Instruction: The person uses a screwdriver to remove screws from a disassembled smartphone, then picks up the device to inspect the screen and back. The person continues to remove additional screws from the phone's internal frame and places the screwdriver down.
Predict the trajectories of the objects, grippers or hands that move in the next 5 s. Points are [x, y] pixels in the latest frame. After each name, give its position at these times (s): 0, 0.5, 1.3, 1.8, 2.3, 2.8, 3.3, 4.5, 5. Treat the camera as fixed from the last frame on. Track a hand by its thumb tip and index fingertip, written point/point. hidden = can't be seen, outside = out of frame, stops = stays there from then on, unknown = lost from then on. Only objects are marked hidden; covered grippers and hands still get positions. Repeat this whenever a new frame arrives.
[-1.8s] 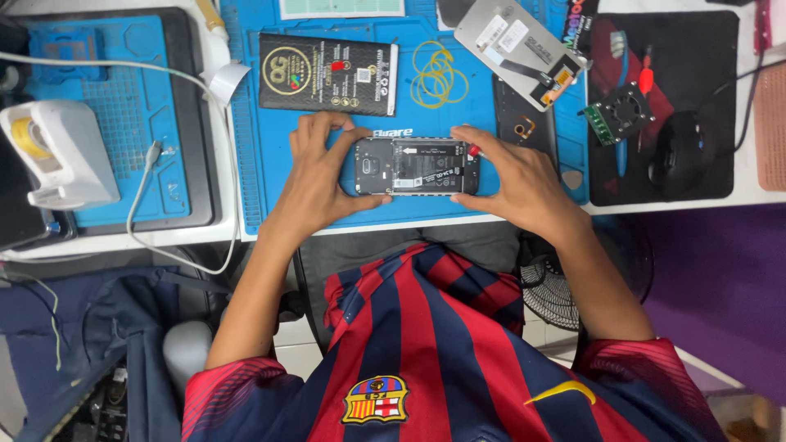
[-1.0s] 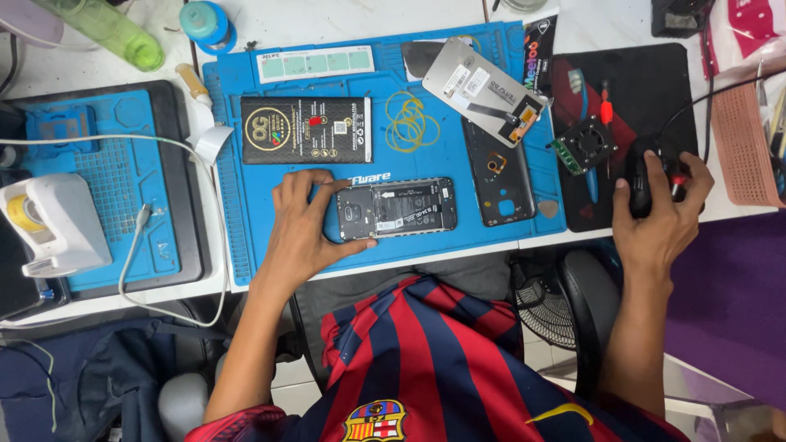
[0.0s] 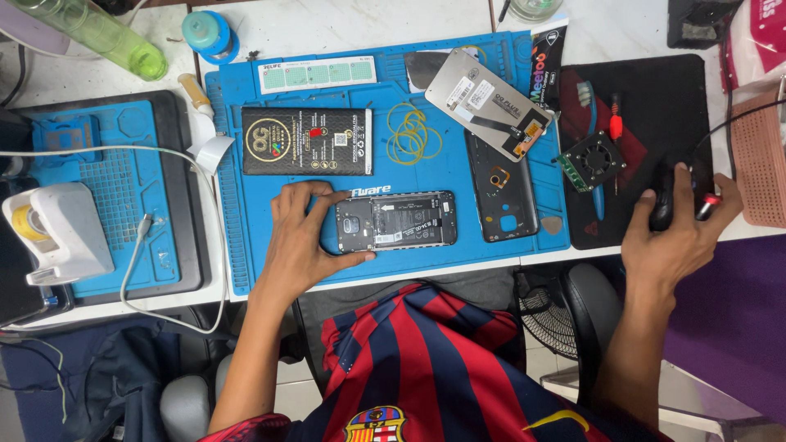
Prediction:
silver precision screwdriver with red cap: [707, 206] [720, 213] [690, 193] [696, 198] [697, 196] [684, 186] [594, 201] [580, 177] [519, 198]
black wired computer mouse: [675, 188] [688, 194] [661, 179] [666, 182] [667, 182] [652, 179] [645, 176] stops
left hand: [369, 262]/[345, 198] [370, 263]/[344, 198] [368, 262]/[342, 199] [367, 262]/[341, 200] [367, 262]/[341, 200] [370, 260]/[342, 196] [376, 257]/[347, 194] [474, 197]/[483, 184] [442, 210]/[416, 194]
right hand: [651, 210]/[674, 181] [661, 215]/[688, 184] [638, 203]/[653, 171] [642, 208]/[659, 174] [642, 207]/[659, 173] [627, 192]/[663, 162] [630, 191]/[643, 153] [600, 164]/[673, 149] [527, 193]/[586, 159]

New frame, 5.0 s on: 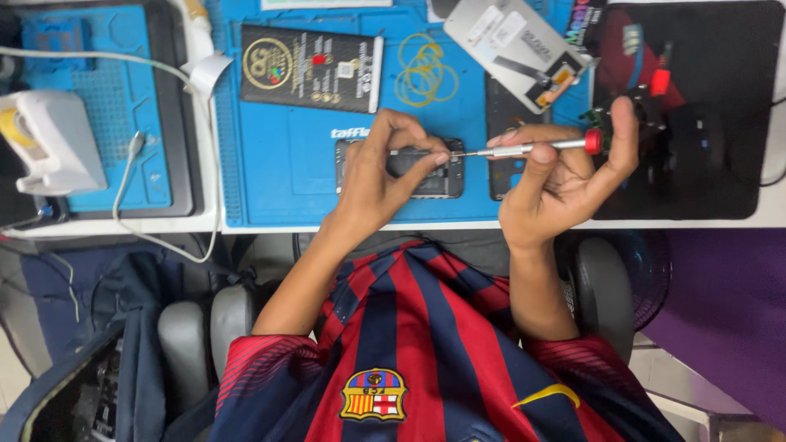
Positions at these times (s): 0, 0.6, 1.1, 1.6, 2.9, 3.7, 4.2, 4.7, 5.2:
silver precision screwdriver with red cap: [531, 149] [434, 142] [375, 121] [374, 132] [366, 146] [358, 143] [347, 154] [332, 157] [518, 148]
left hand: [442, 156]/[416, 134] [375, 159]/[346, 142] [338, 146]/[318, 140] [344, 184]/[325, 130] [361, 178]/[354, 169] [312, 148]/[310, 122] [294, 142]/[296, 118] [312, 115]/[305, 104] [474, 143]/[482, 135]
right hand: [541, 143]/[617, 109] [439, 142]/[489, 100] [371, 123]/[384, 74] [364, 143]/[365, 97] [359, 165]/[366, 112] [347, 161]/[340, 111] [333, 175]/[334, 153] [327, 164]/[320, 140] [542, 145]/[590, 111]

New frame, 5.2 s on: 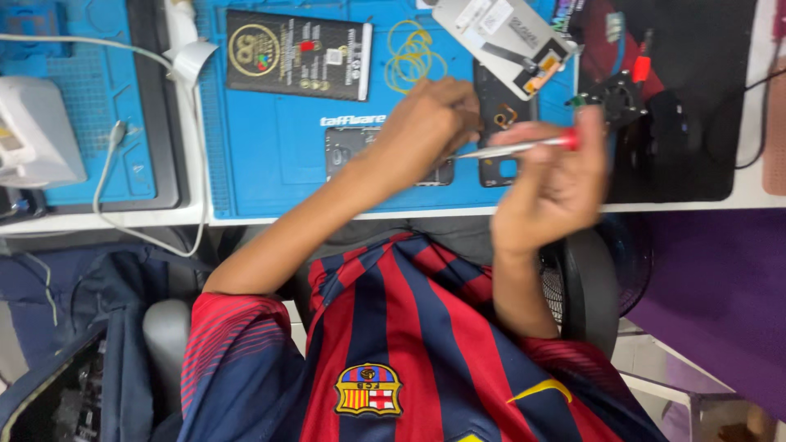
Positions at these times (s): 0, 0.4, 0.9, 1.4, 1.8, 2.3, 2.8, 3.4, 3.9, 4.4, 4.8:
silver precision screwdriver with red cap: [516, 147] [613, 137] [506, 133] [345, 140] [338, 136] [319, 140] [328, 146] [322, 165] [332, 163] [389, 148] [437, 136]
left hand: [468, 142]/[476, 134] [475, 143]/[483, 141] [396, 140]/[398, 133] [325, 158]/[320, 156] [317, 163]/[313, 163] [337, 167]/[324, 162] [306, 145]/[305, 145] [306, 145]/[303, 145] [313, 146]/[311, 144] [288, 135]/[296, 109] [290, 133]/[295, 141]
right hand: [539, 144]/[585, 112] [650, 133]/[714, 112] [519, 128]/[557, 93] [356, 137]/[358, 100] [350, 129]/[348, 94] [315, 147]/[305, 107] [322, 158]/[311, 123] [328, 178]/[308, 163] [329, 168]/[317, 151] [327, 176]/[305, 161] [460, 133]/[472, 94]

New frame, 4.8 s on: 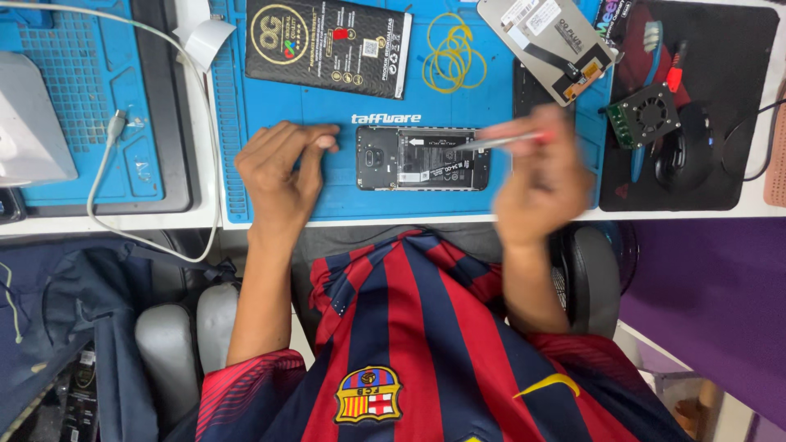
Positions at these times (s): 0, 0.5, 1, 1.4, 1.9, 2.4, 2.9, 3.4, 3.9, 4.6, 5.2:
silver precision screwdriver with red cap: [497, 142] [587, 124] [501, 134] [457, 129] [454, 124] [457, 137] [447, 148] [419, 142] [395, 165] [448, 137] [436, 157]
left hand: [326, 127]/[331, 136] [308, 117]/[326, 120] [383, 180]/[381, 148] [385, 178]/[381, 163] [381, 176]/[377, 163] [378, 170]/[372, 161] [379, 174]/[373, 163] [379, 172]/[377, 155] [359, 140]/[355, 131] [373, 180]/[376, 167] [360, 163]/[360, 165]
right hand: [521, 141]/[546, 102] [610, 114]/[641, 88] [534, 119]/[572, 84] [485, 114]/[525, 68] [481, 110]/[517, 64] [485, 129]/[530, 92] [474, 141]/[511, 108] [430, 133]/[441, 98] [399, 154]/[397, 131] [460, 120]/[499, 83] [449, 150]/[497, 121]

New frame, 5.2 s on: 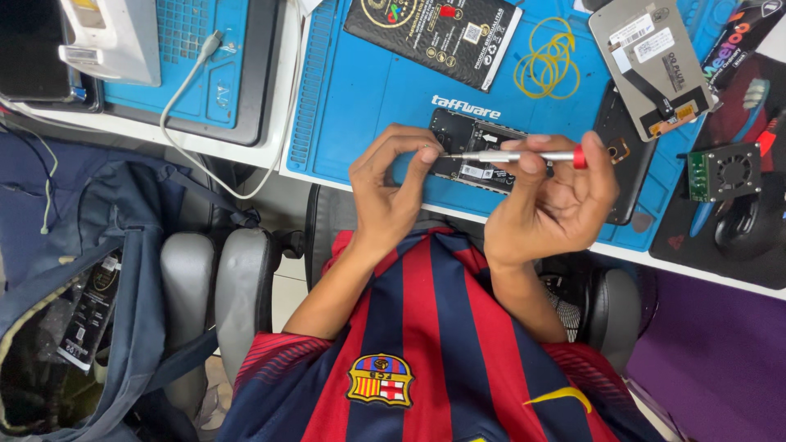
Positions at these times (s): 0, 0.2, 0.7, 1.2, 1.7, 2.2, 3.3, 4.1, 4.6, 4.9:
silver precision screwdriver with red cap: [516, 156] [528, 162] [525, 167] [517, 154] [475, 149] [464, 152] [459, 172] [497, 157] [496, 159] [484, 168]
left hand: [434, 145]/[433, 147] [430, 144]/[433, 149] [439, 155]/[440, 155] [417, 136]/[423, 129] [415, 133]/[416, 122] [418, 138]/[416, 121] [424, 148]/[422, 134] [431, 155]/[433, 142] stops
right hand: [532, 153]/[592, 135] [550, 161]/[622, 145] [543, 164]/[615, 153] [509, 153]/[584, 128] [459, 152]/[488, 119] [446, 168]/[450, 150] [435, 183]/[445, 167] [530, 156]/[564, 142] [522, 163]/[557, 147] [495, 161]/[506, 162]

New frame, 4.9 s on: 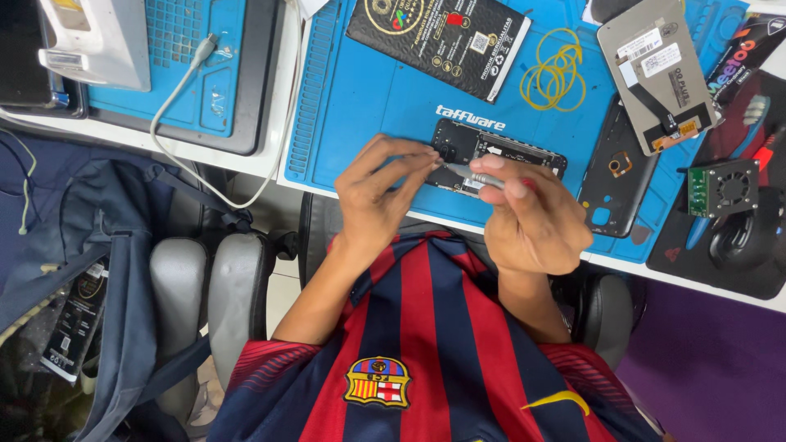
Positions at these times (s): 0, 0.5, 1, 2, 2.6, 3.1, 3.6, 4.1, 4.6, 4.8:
silver precision screwdriver with red cap: [486, 178] [480, 155] [466, 151] [455, 155] [448, 161] [498, 175] [480, 178] [491, 171] [478, 137] [477, 136]
left hand: [433, 163]/[433, 153] [421, 162]/[430, 143] [402, 142]/[404, 121] [400, 144]/[396, 136] [412, 149]/[405, 143] [425, 167]/[427, 163] [426, 169]/[428, 168] [425, 167]/[429, 169] [403, 143]/[400, 121] [398, 144]/[396, 137]
right hand: [498, 171]/[511, 175] [474, 158]/[518, 129] [452, 156]/[480, 123] [435, 170]/[449, 142] [448, 162]/[448, 141] [524, 172]/[563, 155] [491, 176]/[516, 165] [499, 168]/[539, 148] [475, 135]/[501, 107] [470, 136]/[499, 107]

